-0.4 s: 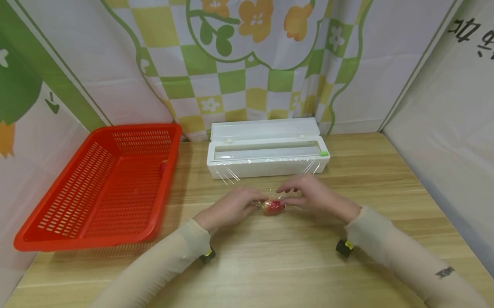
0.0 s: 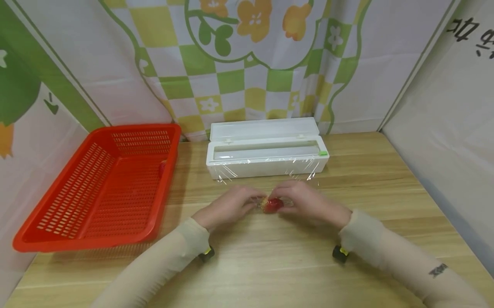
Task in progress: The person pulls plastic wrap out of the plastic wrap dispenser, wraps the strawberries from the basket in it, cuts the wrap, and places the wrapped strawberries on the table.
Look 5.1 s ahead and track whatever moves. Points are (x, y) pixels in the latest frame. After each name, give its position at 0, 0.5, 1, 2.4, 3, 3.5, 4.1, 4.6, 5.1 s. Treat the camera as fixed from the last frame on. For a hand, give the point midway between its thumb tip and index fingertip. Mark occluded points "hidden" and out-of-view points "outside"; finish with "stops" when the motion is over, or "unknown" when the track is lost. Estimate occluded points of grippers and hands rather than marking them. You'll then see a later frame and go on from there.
red strawberry: (272, 205) (270, 202) (269, 199) (270, 193) stops
clear plastic wrap sheet: (269, 188) (268, 188) (266, 186) (267, 183) (270, 184) (273, 186) (274, 185) (274, 186) (292, 185)
left hand: (255, 200) (252, 200) (254, 196) (260, 194) (257, 193) (257, 193) (258, 192) (261, 194) (274, 182)
right hand: (265, 206) (265, 199) (264, 198) (267, 194) (295, 196) (309, 194) (312, 166) (313, 162) (312, 161)

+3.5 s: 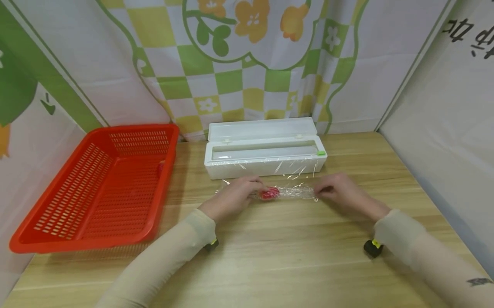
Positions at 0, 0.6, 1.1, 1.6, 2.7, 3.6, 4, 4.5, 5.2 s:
green sliding cutter: (321, 153) (321, 153) (321, 153) (321, 153) hidden hidden hidden (301, 154) (282, 155)
left hand: (255, 192) (257, 192) (259, 194) (272, 182) (311, 154) (310, 155) (305, 155) (293, 157) (276, 158)
right hand: (307, 194) (310, 166) stops

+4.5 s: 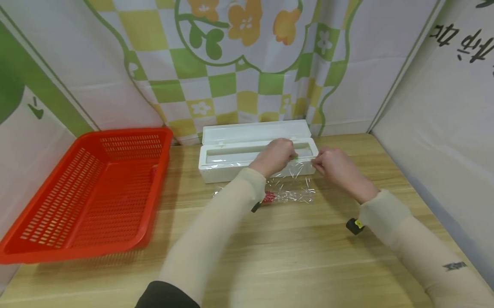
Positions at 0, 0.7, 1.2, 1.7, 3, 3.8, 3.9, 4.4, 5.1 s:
green sliding cutter: (295, 157) (277, 158) (264, 159) (255, 159) (220, 162) (204, 164) stops
left hand: (287, 159) (271, 161) (259, 162) (249, 162) (209, 164) (189, 158) (189, 158) (195, 161) (224, 167)

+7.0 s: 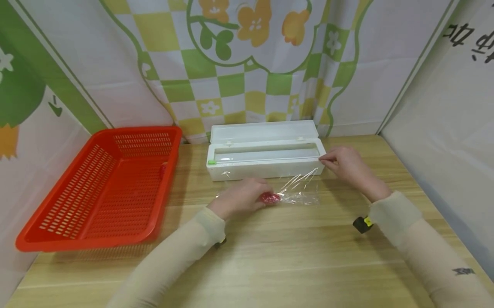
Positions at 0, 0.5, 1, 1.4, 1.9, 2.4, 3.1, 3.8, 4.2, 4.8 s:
red strawberry: (269, 198) (269, 206) (272, 210) (272, 213) (270, 216) (271, 215) (270, 213) (271, 212) (269, 210) (269, 205)
clear plastic wrap sheet: (274, 190) (274, 196) (272, 198) (272, 203) (271, 208) (272, 209) (271, 207) (271, 210) (269, 208) (269, 204)
left hand: (264, 201) (264, 208) (264, 212) (265, 215) (263, 215) (262, 215) (262, 210) (261, 211) (261, 211) (260, 204)
right hand: (312, 161) (290, 185) (269, 209) (267, 214) (267, 215) (266, 210) (265, 213) (265, 212) (265, 210) (263, 206)

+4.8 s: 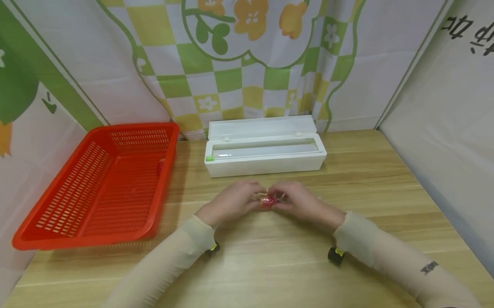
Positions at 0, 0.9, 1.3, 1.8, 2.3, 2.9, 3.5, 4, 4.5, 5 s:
red strawberry: (268, 201) (266, 199) (267, 198) (266, 197) (263, 192) (260, 183) (260, 175) (262, 172) (262, 173) (253, 171)
clear plastic wrap sheet: (268, 200) (266, 199) (267, 198) (266, 197) (264, 192) (262, 184) (259, 202) (260, 193) (267, 200) (257, 200)
left hand: (259, 200) (259, 199) (259, 199) (265, 200) (267, 189) (265, 184) (262, 175) (262, 169) (258, 159) (258, 164)
right hand: (262, 202) (262, 200) (261, 199) (259, 198) (262, 191) (267, 180) (263, 176) (263, 177) (261, 177) (258, 187)

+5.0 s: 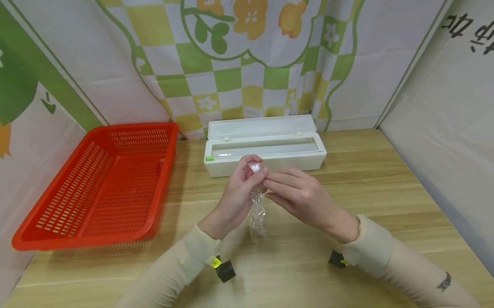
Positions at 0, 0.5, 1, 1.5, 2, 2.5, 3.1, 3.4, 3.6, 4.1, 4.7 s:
red strawberry: (252, 171) (256, 177) (266, 168) (267, 169) (270, 170) (271, 172) (268, 171) (272, 176) (270, 179) (272, 190) (277, 194)
clear plastic wrap sheet: (257, 200) (258, 201) (266, 195) (267, 202) (265, 202) (269, 202) (269, 196) (273, 196) (273, 195) (274, 196) (281, 201)
left hand: (257, 164) (251, 158) (256, 156) (261, 162) (262, 165) (265, 166) (264, 169) (268, 174) (267, 178) (272, 190) (276, 193)
right hand: (257, 187) (264, 184) (264, 184) (263, 183) (267, 183) (267, 185) (260, 202) (252, 211) (256, 212) (274, 196) (281, 189)

